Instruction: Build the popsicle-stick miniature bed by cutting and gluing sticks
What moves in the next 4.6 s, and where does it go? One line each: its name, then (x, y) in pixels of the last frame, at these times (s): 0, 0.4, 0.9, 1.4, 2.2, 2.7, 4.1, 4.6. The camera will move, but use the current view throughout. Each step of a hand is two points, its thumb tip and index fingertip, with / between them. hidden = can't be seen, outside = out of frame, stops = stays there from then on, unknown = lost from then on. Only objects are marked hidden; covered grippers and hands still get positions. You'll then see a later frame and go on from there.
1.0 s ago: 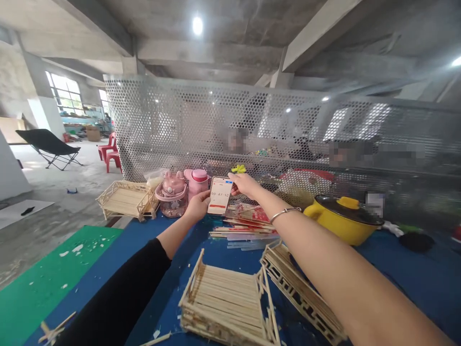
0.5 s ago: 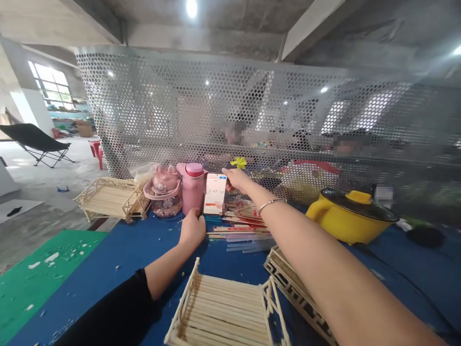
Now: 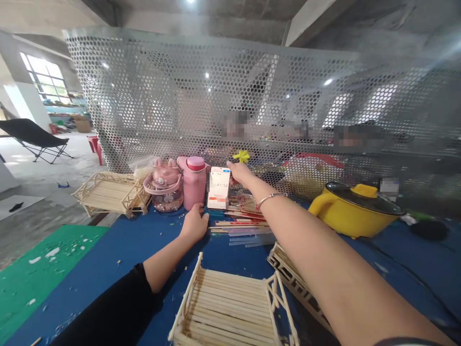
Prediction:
miniature wooden stick bed: (230, 309) (230, 309) (230, 309) (233, 317) outside (225, 326) outside outside
left hand: (206, 214)/(204, 205) (208, 214)/(205, 205) (204, 207)/(204, 207) outside unknown

